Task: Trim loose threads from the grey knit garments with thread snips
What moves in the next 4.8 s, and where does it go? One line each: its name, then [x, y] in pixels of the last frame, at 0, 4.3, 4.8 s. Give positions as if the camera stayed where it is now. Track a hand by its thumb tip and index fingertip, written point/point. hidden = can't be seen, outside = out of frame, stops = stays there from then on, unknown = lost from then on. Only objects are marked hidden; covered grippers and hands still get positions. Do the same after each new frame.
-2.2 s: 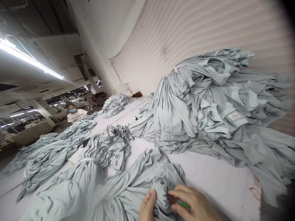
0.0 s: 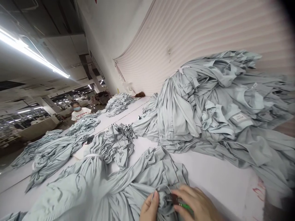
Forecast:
green thread snips: [183, 204] [176, 213] [178, 170]
tied bundle of grey knit trousers: [141, 190] [137, 198] [141, 192]
left hand: [158, 192]/[162, 191] [155, 202]/[158, 220] unknown
right hand: [177, 204]/[171, 196] [170, 213]/[164, 213] [178, 178]/[174, 172]

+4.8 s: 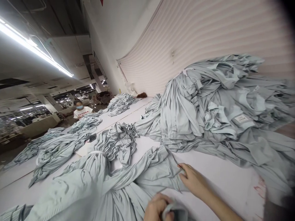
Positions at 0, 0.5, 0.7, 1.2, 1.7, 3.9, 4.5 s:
green thread snips: [181, 168] [188, 179] [189, 196] [182, 196] [185, 206] [180, 200] [184, 196]
tied bundle of grey knit trousers: [145, 187] [145, 184] [147, 185] [143, 188] hidden hidden [136, 194]
right hand: [181, 175]/[177, 170] [189, 181]/[187, 183] [185, 193]/[184, 195] [189, 198]/[179, 192] [181, 203]/[175, 202] [174, 199]/[169, 198] [176, 197]/[171, 196]

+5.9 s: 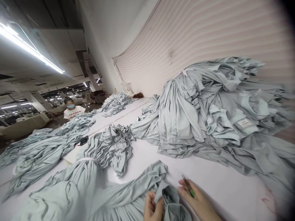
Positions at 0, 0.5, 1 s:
green thread snips: [189, 187] [175, 204] [176, 190]
tied bundle of grey knit trousers: [136, 198] [130, 205] [137, 208]
left hand: [162, 195]/[158, 202] [162, 214]/[160, 197] [164, 214]/[162, 196]
right hand: [176, 189]/[176, 188] [171, 206]/[167, 206] [173, 189]/[171, 190]

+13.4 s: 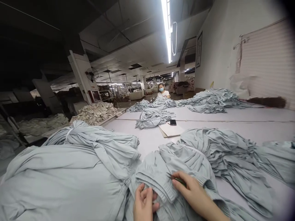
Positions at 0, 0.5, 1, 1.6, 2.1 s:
green thread snips: [179, 180] [179, 186] [181, 181] [170, 164] [177, 177]
tied bundle of grey knit trousers: [164, 181] [165, 177] [167, 174] [162, 172] [166, 167]
right hand: [175, 180]/[173, 180] [177, 185]/[174, 184] [175, 179]/[173, 179] [169, 162]/[166, 163] [173, 178]/[169, 176]

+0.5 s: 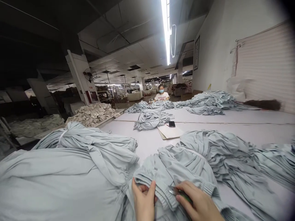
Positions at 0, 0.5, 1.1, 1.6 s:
green thread snips: [181, 194] [182, 188] [171, 169] [178, 184]
tied bundle of grey knit trousers: [165, 184] [167, 180] [162, 179] [166, 173]
right hand: [178, 193]/[175, 192] [176, 186]/[173, 186] [169, 167]/[166, 169] [174, 185]/[170, 183]

